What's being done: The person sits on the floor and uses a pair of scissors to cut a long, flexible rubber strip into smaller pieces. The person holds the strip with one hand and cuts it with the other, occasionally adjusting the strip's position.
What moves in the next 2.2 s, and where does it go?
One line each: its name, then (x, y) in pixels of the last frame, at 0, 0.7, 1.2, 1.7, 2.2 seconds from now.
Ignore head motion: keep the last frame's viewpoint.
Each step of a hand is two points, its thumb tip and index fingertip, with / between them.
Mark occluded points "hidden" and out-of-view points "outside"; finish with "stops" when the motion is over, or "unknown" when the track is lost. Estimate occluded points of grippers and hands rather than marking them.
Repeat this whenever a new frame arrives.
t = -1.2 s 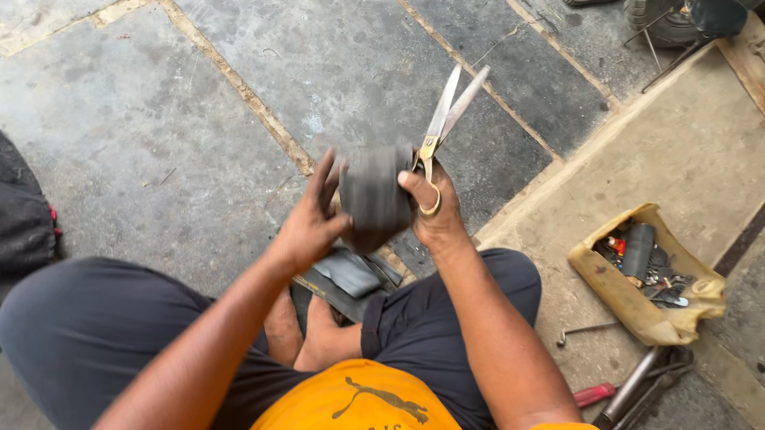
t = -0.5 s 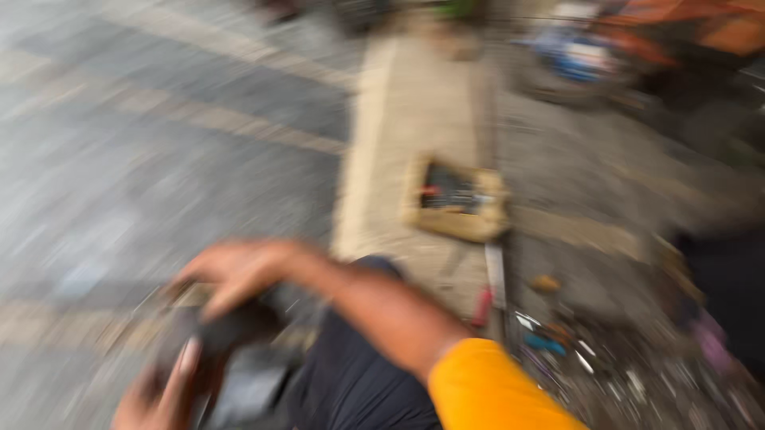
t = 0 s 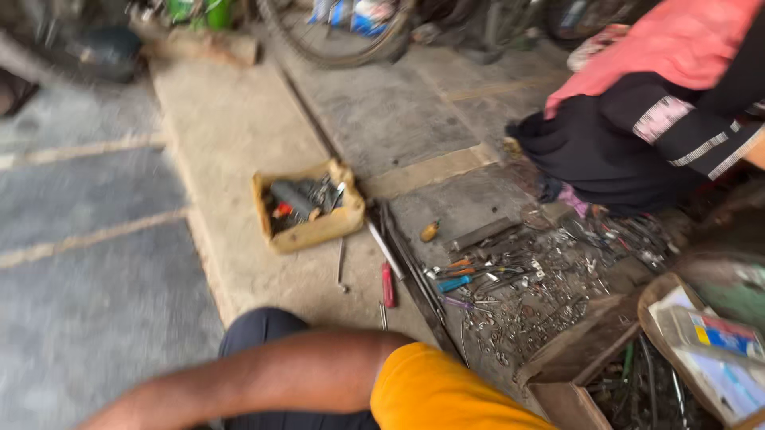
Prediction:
brass-handled scissors: outside (163, 391) outside stops
left hand: (230, 308)/(226, 310) outside outside outside outside
right hand: outside (229, 413)/(221, 388) outside outside outside

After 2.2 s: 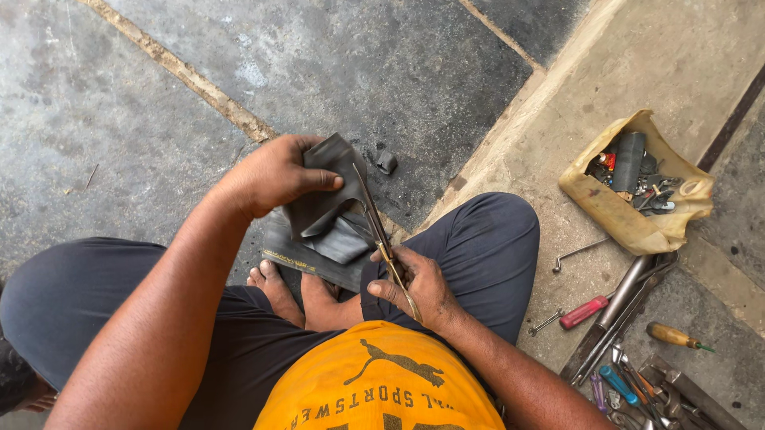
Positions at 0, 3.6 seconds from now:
brass-handled scissors: (382, 245) (496, 321)
right hand: (367, 289)/(374, 263) outside/(728, 413)

